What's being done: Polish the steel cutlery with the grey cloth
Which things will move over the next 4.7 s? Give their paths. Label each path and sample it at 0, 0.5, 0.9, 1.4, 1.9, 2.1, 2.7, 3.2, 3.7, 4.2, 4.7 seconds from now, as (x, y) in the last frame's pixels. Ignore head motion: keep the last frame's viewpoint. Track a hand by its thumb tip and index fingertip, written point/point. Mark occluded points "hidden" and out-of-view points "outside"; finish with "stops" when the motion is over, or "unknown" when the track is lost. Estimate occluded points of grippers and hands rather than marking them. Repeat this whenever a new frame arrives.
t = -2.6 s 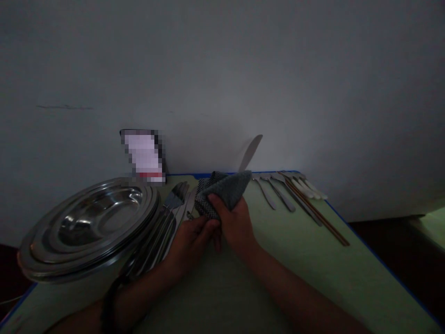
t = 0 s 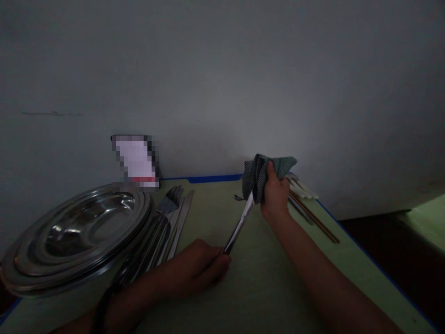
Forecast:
grey cloth: (263, 175) (221, 201) (234, 195) (254, 182) (251, 186) (225, 227) (220, 224) stops
steel table knife: (245, 214) (223, 213) (232, 214) (239, 218) (220, 199) (206, 189) (243, 193) (242, 200) (250, 200) (253, 200) (258, 200)
left hand: (230, 260)/(216, 283) (222, 236)/(217, 260) (228, 247)/(219, 273) (230, 259)/(213, 295) (215, 231)/(213, 260) (209, 224)/(210, 249) (222, 236)/(221, 251) (217, 243)/(229, 235) (216, 250)/(230, 236) stops
right hand: (269, 164)/(259, 167) (230, 188)/(222, 202) (237, 184)/(232, 201) (259, 169)/(252, 175) (256, 173)/(250, 176) (216, 206)/(212, 209) (238, 188)/(232, 190) (245, 200)/(238, 194) (251, 200)/(247, 199) (251, 200)/(246, 197) (254, 199)/(250, 198)

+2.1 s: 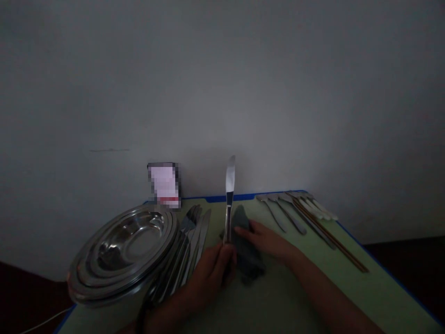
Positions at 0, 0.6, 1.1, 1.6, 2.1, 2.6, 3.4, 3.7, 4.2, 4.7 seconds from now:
grey cloth: (245, 247) (241, 244) (241, 244) (241, 244) (241, 244) (241, 244) (241, 244) (239, 245) (236, 240) (245, 236)
steel table knife: (229, 210) (261, 212) (259, 218) (267, 218) (270, 218) (275, 219) (272, 222) stops
steel table knife: (201, 243) (201, 243) (201, 243) (201, 243) (201, 243) (201, 243) (201, 243) (200, 243) (215, 248) (213, 252)
left hand: (233, 243)/(233, 268) (244, 256)/(242, 272) (239, 262)/(250, 255) (238, 270)/(251, 256) (239, 269)/(250, 258) (239, 270)/(251, 257) (235, 257)/(243, 239) (207, 266)/(214, 256) (207, 269)/(218, 258) unknown
right hand: (237, 226)/(232, 228) (256, 208)/(250, 209) (263, 219)/(255, 212) (268, 220)/(263, 218) (269, 219)/(263, 216) (271, 218)/(266, 217) (251, 213)/(246, 211) (247, 231)/(238, 230) (245, 253)/(239, 232) (264, 227)/(258, 225)

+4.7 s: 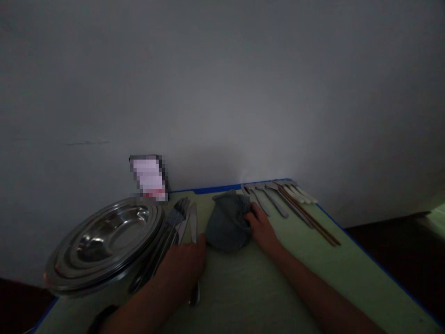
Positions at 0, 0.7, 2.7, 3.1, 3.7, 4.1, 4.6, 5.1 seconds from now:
grey cloth: (229, 222) (239, 218) (242, 214) (226, 211) (219, 211) (221, 212) (215, 221) (232, 217)
steel table knife: (198, 240) (196, 245) hidden (206, 227) (203, 219) (202, 222) (213, 224) (218, 226)
right hand: (247, 212)/(242, 212) (253, 210)/(245, 206) (261, 199)/(259, 199) (239, 208)/(234, 200) (238, 207)/(224, 202) (239, 199)/(227, 207) (220, 218)/(215, 209) (237, 201)/(228, 206)

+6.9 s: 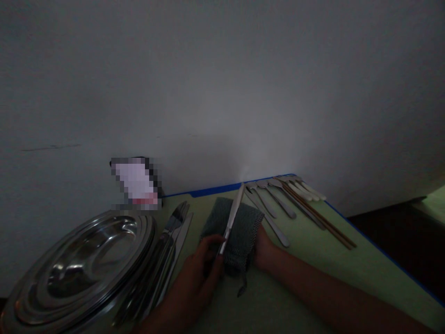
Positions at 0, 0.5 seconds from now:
grey cloth: (235, 232) (223, 232)
left hand: (222, 255)/(224, 244) (220, 253)/(217, 255)
right hand: (239, 211)/(230, 224) (231, 210)/(226, 207)

